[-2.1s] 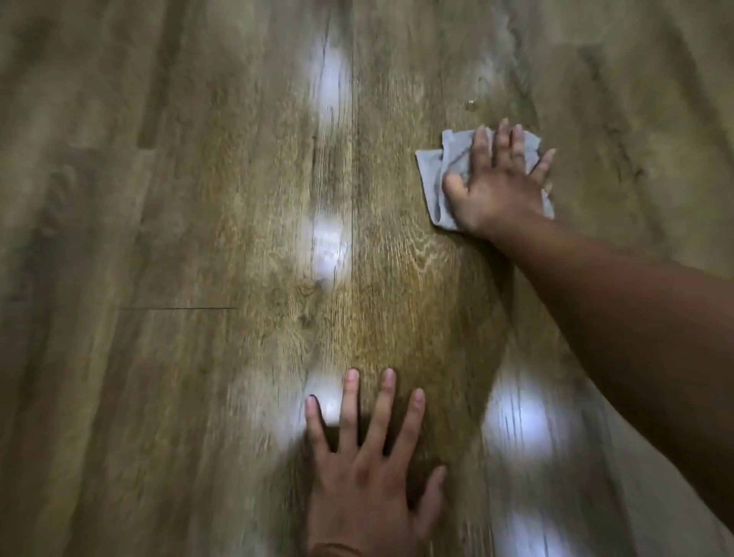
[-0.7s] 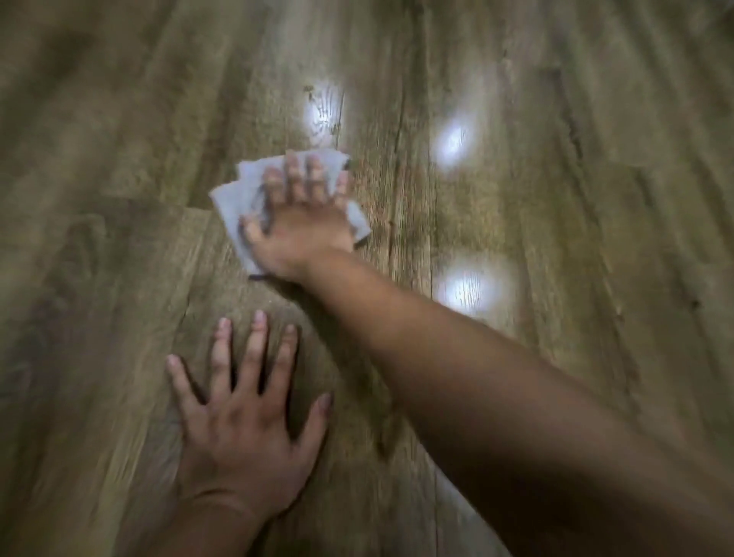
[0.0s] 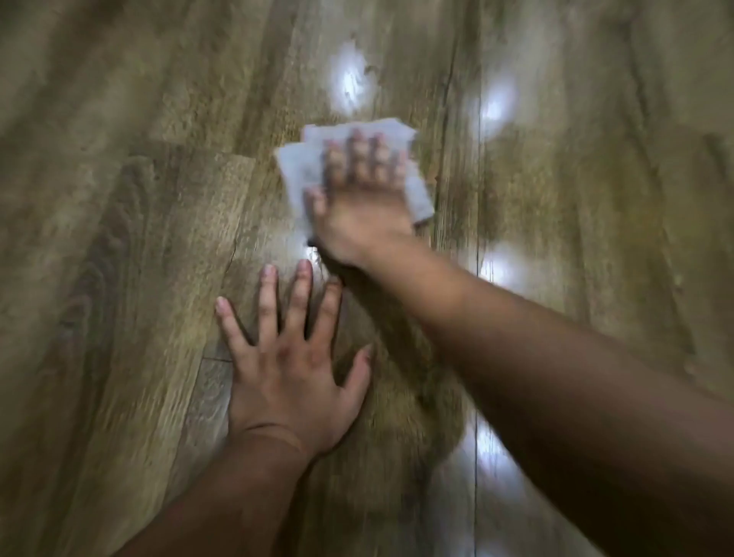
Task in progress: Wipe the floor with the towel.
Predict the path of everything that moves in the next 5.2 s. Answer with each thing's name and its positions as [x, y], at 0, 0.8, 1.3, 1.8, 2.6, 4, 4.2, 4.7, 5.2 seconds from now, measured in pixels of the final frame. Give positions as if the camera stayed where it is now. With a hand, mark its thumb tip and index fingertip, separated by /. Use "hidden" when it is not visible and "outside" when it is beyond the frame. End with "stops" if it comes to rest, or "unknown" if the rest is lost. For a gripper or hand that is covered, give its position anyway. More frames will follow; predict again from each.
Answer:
light gray towel: [353, 176] [633, 250] outside outside [702, 226] outside outside outside outside
left hand: [363, 354]/[327, 290] [369, 341]/[329, 272] [391, 401]/[381, 331] [650, 477]/[614, 390] [633, 472]/[608, 389] outside outside outside outside
right hand: [307, 185]/[330, 140] [609, 255]/[634, 219] outside outside [687, 238]/[698, 211] outside outside outside outside

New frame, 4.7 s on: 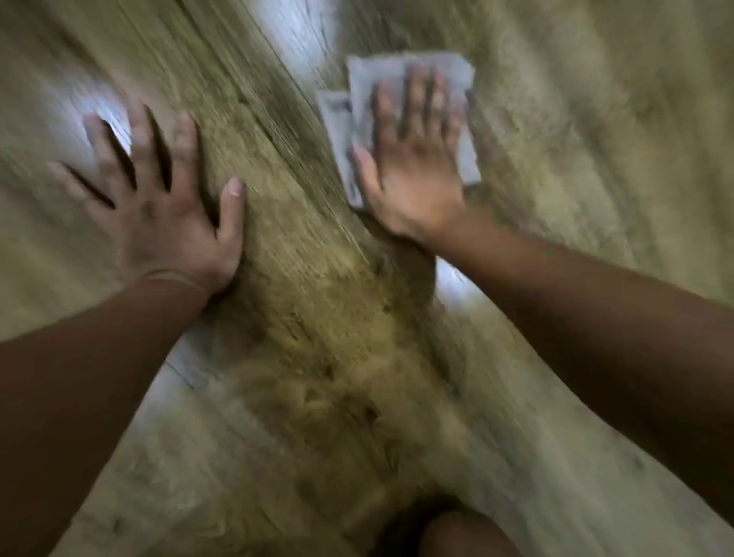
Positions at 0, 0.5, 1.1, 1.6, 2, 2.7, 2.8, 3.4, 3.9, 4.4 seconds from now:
light gray towel: [399, 126] [525, 383] outside outside outside outside outside outside outside outside
left hand: [231, 177]/[179, 120] [228, 185]/[185, 124] [240, 206]/[193, 134] outside outside outside outside outside outside [218, 82]/outside
right hand: [364, 137]/[400, 73] [488, 378]/[517, 352] outside outside outside outside outside outside outside outside

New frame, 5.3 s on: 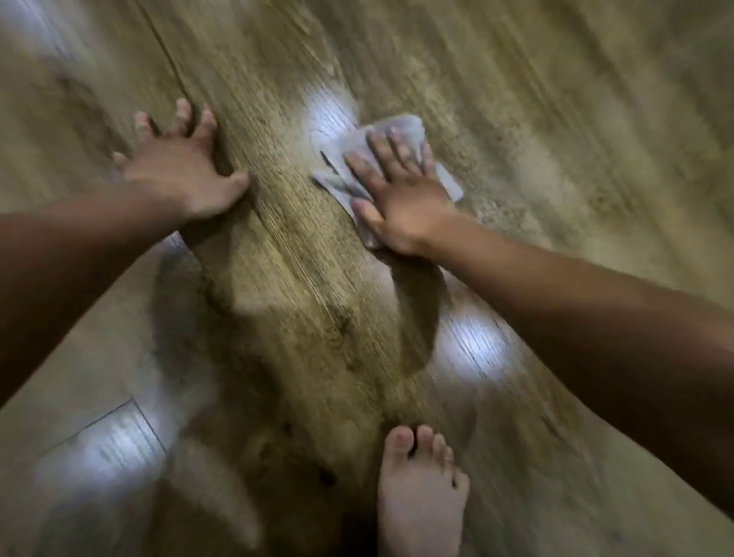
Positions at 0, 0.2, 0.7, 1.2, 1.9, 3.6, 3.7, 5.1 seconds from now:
light gray towel: [384, 176] [400, 209] [463, 144] [417, 23] [376, 32] [428, 95] [382, 38] outside
left hand: [251, 174]/[206, 112] [268, 226]/[215, 134] [267, 273]/[220, 152] [278, 242]/[213, 146] [320, 120]/[294, 82] outside outside outside
right hand: [353, 191]/[352, 143] [395, 278]/[387, 233] [423, 200]/[434, 189] [393, 44]/[404, 41] [326, 25]/[341, 34] [389, 76]/[409, 72] [362, 55]/[386, 57] outside

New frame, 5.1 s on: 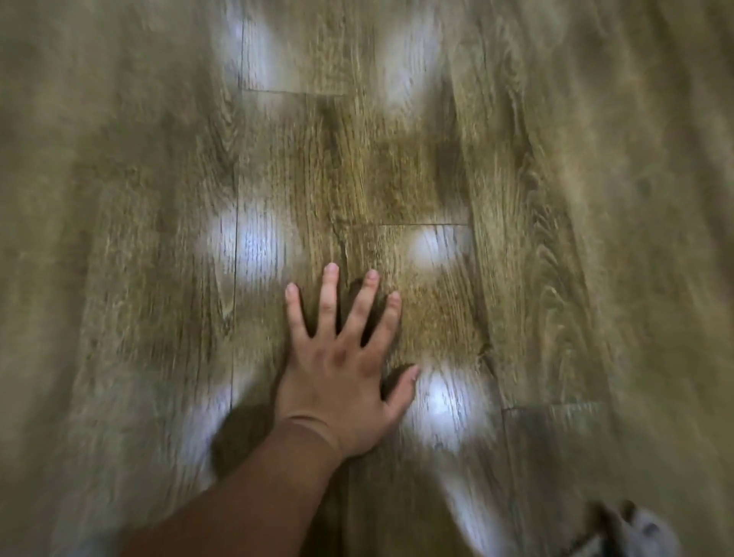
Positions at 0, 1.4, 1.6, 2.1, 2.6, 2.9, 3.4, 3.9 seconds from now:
light gray towel: [628, 535] outside outside outside outside outside outside outside
left hand: [410, 368]/[384, 299] [411, 358]/[382, 289] [409, 358]/[376, 289] [466, 425]/[530, 393] outside/[491, 537] outside/[497, 545] outside/[480, 548] outside
right hand: [542, 428]/[546, 386] outside outside outside outside outside outside outside

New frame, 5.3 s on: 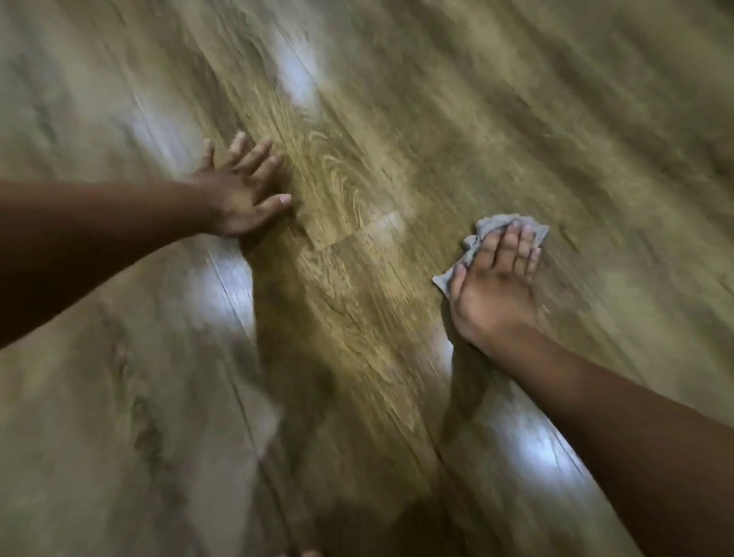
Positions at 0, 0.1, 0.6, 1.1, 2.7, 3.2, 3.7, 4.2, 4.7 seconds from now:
light gray towel: [493, 250] [476, 233] [371, 83] [346, 53] [559, 309] [539, 286] [660, 400] outside outside
left hand: [291, 194]/[275, 151] [280, 148]/[263, 114] [277, 105]/[252, 77] [277, 103]/[252, 76] [283, 101]/[251, 79] [393, 151]/[386, 115] [563, 360]/[565, 261] [512, 354]/[532, 266] [509, 366]/[596, 304]
right hand: [462, 266]/[503, 233] [450, 245]/[489, 215] [339, 92]/[368, 60] [342, 80]/[363, 50] [518, 320]/[567, 326] [506, 288]/[547, 254] [654, 441]/[678, 379] [713, 413]/outside outside

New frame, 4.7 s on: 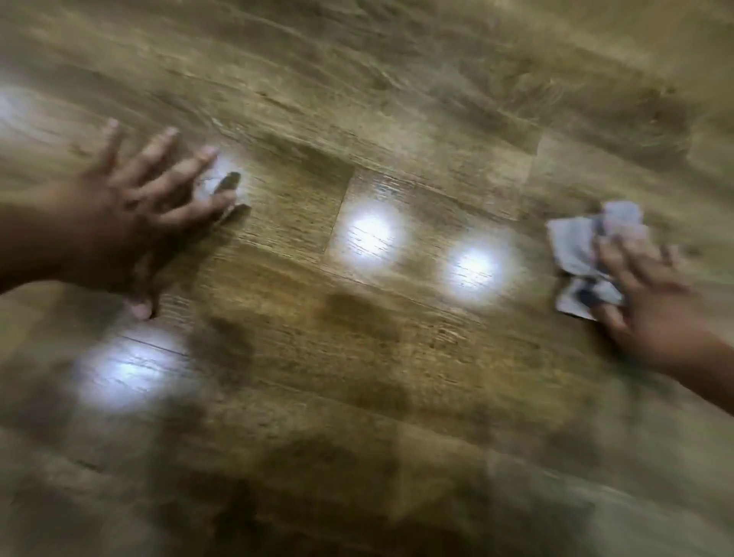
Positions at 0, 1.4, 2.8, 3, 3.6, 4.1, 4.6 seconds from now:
light gray towel: [596, 258] [346, 312] [294, 114] [270, 159] outside [374, 33] outside
left hand: [141, 325]/[211, 194] [137, 327]/[199, 209] [75, 212]/[44, 161] [76, 212]/[45, 159] [71, 221]/[31, 164] [196, 235]/[51, 177] [208, 238]/[142, 229]
right hand: [591, 293]/[602, 245] [381, 354]/[352, 301] [271, 159]/[289, 129] [243, 202]/[244, 151] outside [354, 111]/[345, 79] outside

